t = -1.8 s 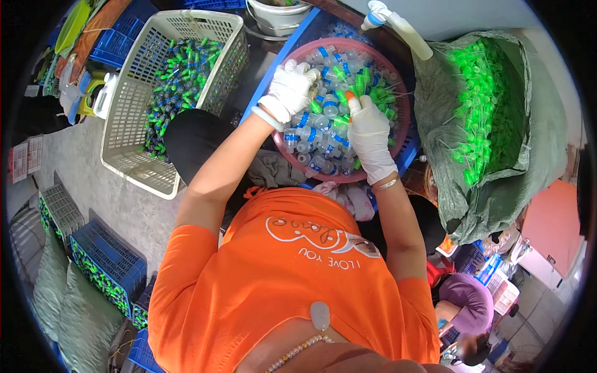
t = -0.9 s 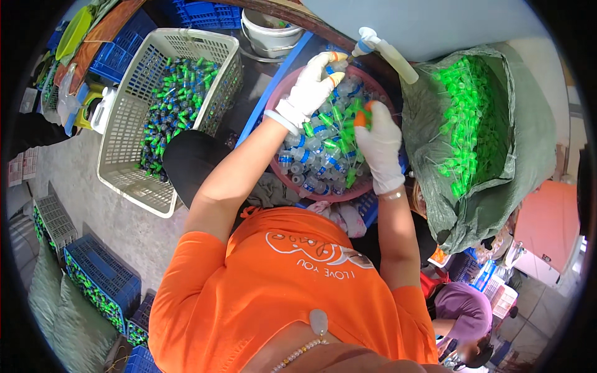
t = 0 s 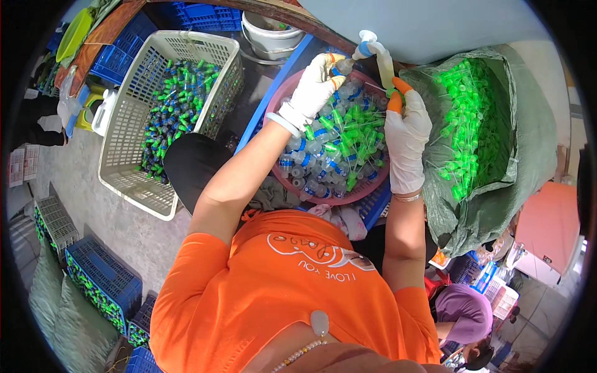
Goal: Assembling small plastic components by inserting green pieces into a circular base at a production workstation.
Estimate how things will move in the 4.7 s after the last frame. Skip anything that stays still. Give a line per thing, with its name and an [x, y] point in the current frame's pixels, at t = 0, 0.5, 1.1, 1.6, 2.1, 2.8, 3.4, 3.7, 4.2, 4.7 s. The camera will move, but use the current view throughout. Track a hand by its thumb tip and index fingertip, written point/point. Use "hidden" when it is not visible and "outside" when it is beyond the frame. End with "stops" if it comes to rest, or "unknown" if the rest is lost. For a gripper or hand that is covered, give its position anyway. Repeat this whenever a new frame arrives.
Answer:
white dispenser tap lever: [386, 68] [397, 64] [399, 64] [399, 64] [399, 64] [399, 64] [387, 67] [386, 68] [386, 69] [398, 64]
small clear bottle with blue label: [342, 67] [333, 82] [352, 128] [335, 122] hidden hidden hidden hidden hidden hidden
green cap with thin stem: [394, 94] [398, 101] [363, 126] [355, 124] hidden hidden hidden hidden hidden hidden
small clear bottle with blue label: hidden hidden hidden hidden hidden [328, 79] [341, 65] [341, 66] [341, 67] [347, 112]
green cap with thin stem: hidden hidden hidden hidden hidden [392, 112] [403, 98] [402, 96] [399, 97] [376, 114]
left hand: [346, 79]/[347, 61] [335, 92]/[340, 73] [351, 134]/[356, 110] [340, 134]/[344, 110] [300, 118]/[305, 103] [332, 92]/[336, 71] [345, 78]/[345, 58] [344, 78]/[345, 59] [343, 79]/[344, 61] [347, 126]/[358, 106]
right hand: [395, 96]/[396, 84] [394, 100]/[399, 84] [363, 125]/[365, 120] [343, 126]/[345, 117] [354, 137]/[350, 127] [384, 114]/[392, 105] [395, 96]/[399, 81] [393, 96]/[396, 82] [392, 97]/[396, 81] [371, 114]/[376, 103]

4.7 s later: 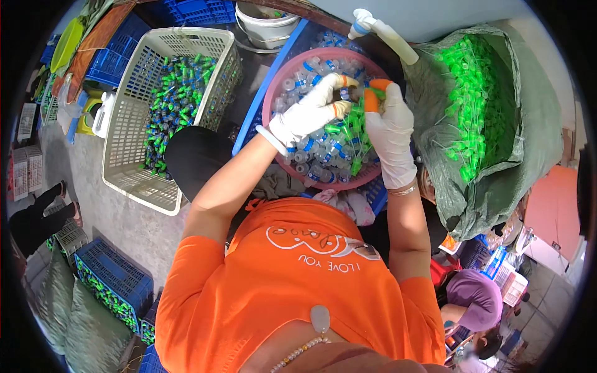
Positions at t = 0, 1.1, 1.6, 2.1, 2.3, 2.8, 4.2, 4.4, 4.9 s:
white dispenser tap lever: [396, 42] [396, 42] [396, 42] [396, 42] [392, 46] [383, 47] [397, 43] stops
small clear bottle with blue label: [347, 94] [233, 72] hidden hidden hidden hidden hidden hidden hidden
green cap with thin stem: [377, 95] [249, 68] hidden hidden hidden hidden hidden hidden hidden
small clear bottle with blue label: hidden hidden hidden [336, 53] [340, 51] [339, 49] [350, 100] [353, 107] [334, 104]
green cap with thin stem: hidden hidden [355, 117] [411, 79] [409, 75] [401, 78] [376, 102] [375, 106] [358, 102]
left hand: [348, 109]/[358, 87] [260, 82]/[258, 65] [315, 114]/[322, 100] [334, 62]/[333, 48] [341, 58]/[340, 43] [342, 58]/[342, 43] [354, 116]/[356, 93] [355, 117]/[359, 96] [335, 118]/[340, 97]
right hand: [371, 95]/[376, 83] [348, 129]/[352, 113] [355, 125]/[357, 109] [397, 76]/[411, 64] [397, 72]/[406, 54] [393, 76]/[396, 60] [363, 100]/[366, 95] [364, 104]/[364, 102] [345, 108]/[349, 103]

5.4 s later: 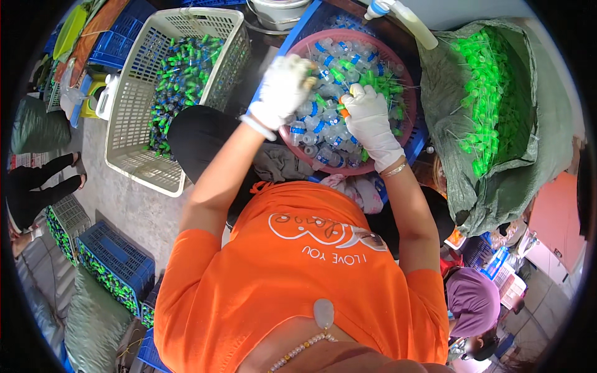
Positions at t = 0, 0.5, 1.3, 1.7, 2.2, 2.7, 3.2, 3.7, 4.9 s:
white dispenser tap lever: [415, 26] [415, 26] [402, 30] [402, 31] [415, 26] [415, 26] [415, 26] [415, 26] [402, 30]
small clear bottle with blue label: hidden [331, 58] [354, 30] [354, 30] [362, 66] [361, 95] [336, 130] hidden hidden
green cap with thin stem: hidden [394, 87] [420, 58] [418, 58] [396, 71] [382, 96] [352, 132] hidden hidden
left hand: [314, 83]/[312, 69] [345, 65]/[345, 45] [359, 42]/[357, 23] [358, 41]/[357, 23] [359, 77]/[367, 55] [366, 112]/[370, 86] [339, 141]/[344, 122] [299, 92]/[309, 80] [359, 41]/[359, 27]
right hand: [348, 112]/[345, 102] [387, 94]/[392, 83] [411, 57]/[414, 41] [410, 58]/[414, 42] [395, 72]/[400, 58] [372, 103]/[373, 95] [348, 133]/[351, 125] [361, 89]/[359, 74] [409, 57]/[412, 45]

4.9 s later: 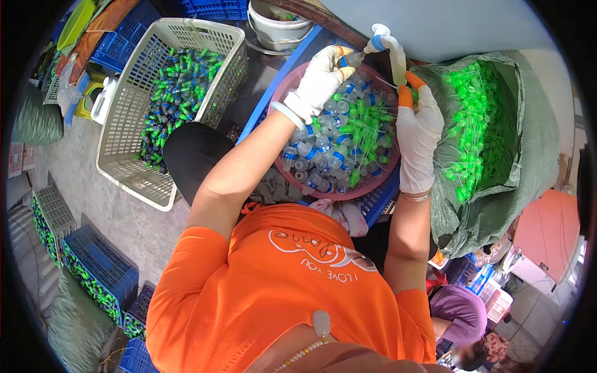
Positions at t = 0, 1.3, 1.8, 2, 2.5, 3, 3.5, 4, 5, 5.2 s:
white dispenser tap lever: [398, 62] [412, 62] [412, 62] [412, 62] [412, 62] [412, 62] [412, 62] [407, 60] [398, 63] [411, 63]
small clear bottle with blue label: [351, 60] [361, 124] [341, 120] [343, 132] [292, 115] hidden hidden hidden hidden hidden
green cap with thin stem: [412, 94] [370, 122] [362, 123] [361, 133] [311, 116] hidden hidden hidden hidden hidden
small clear bottle with blue label: hidden hidden hidden hidden hidden hidden [332, 80] [354, 61] [349, 63] [349, 82]
green cap with thin stem: hidden hidden hidden hidden hidden hidden [399, 123] [420, 92] [410, 94] [406, 102]
left hand: [356, 71]/[356, 56] [357, 134]/[363, 116] [343, 131]/[350, 112] [343, 143]/[347, 127] [292, 126]/[295, 106] [295, 83]/[295, 71] [329, 81]/[335, 69] [360, 70]/[358, 53] [354, 76]/[355, 58] [351, 93]/[356, 76]
right hand: [402, 90]/[406, 78] [368, 120]/[369, 118] [370, 126]/[369, 120] [358, 133]/[360, 130] [313, 128]/[316, 121] [315, 99]/[317, 90] [389, 124]/[397, 114] [410, 90]/[419, 76] [403, 94]/[407, 78] [395, 99]/[407, 86]

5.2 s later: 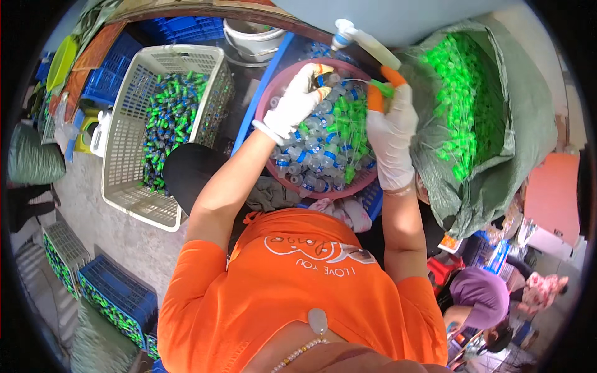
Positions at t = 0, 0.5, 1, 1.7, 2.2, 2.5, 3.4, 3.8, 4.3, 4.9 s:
small clear bottle with blue label: [326, 80] [326, 112] [327, 127] [225, 91] hidden hidden hidden hidden hidden hidden
green cap with thin stem: [382, 89] [347, 110] [341, 126] [230, 79] hidden hidden hidden hidden hidden hidden
small clear bottle with blue label: hidden hidden hidden hidden [306, 96] [323, 63] [324, 59] [322, 65] [324, 98] [337, 118]
green cap with thin stem: hidden hidden hidden hidden [354, 112] [390, 87] [385, 81] [391, 82] [382, 101] [359, 116]
left hand: [330, 91]/[332, 73] [330, 123]/[332, 104] [327, 134]/[333, 116] [246, 102]/[250, 88] [304, 98]/[308, 88] [331, 70]/[328, 53] [329, 69]/[328, 51] [323, 75]/[324, 57] [326, 112]/[330, 90] [342, 131]/[344, 107]
right hand: [369, 88]/[379, 73] [341, 110]/[346, 106] [341, 132]/[341, 127] [343, 109]/[345, 99] [349, 113]/[354, 102] [376, 86]/[387, 74] [374, 81]/[378, 69] [375, 80]/[384, 64] [367, 101]/[374, 94] [348, 117]/[350, 115]

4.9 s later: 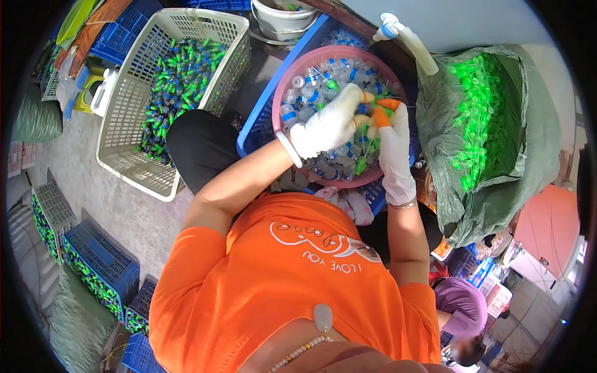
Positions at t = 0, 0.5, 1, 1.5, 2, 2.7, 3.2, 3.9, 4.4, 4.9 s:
white dispenser tap lever: [419, 50] [419, 50] [419, 50] [419, 50] [416, 50] [402, 52] [415, 50] stops
small clear bottle with blue label: hidden hidden hidden [323, 93] [359, 49] [358, 48] [350, 64] [367, 101] [317, 85] hidden
green cap with thin stem: hidden hidden hidden [377, 110] [426, 78] [413, 81] [416, 87] [387, 104] [337, 86] hidden
left hand: [365, 123]/[373, 99] [356, 120]/[362, 103] [289, 82]/[293, 70] [320, 92]/[323, 82] [363, 61]/[364, 42] [363, 58]/[362, 44] [357, 72]/[358, 55] [363, 112]/[373, 90] [315, 94]/[321, 74] [334, 107]/[343, 96]
right hand: [374, 111]/[375, 108] [369, 117]/[371, 106] [356, 121]/[352, 111] [377, 114]/[378, 104] [415, 76]/[426, 62] [405, 80]/[411, 66] [401, 83]/[410, 72] [380, 104]/[380, 106] [355, 111]/[361, 100] [364, 120]/[365, 106]

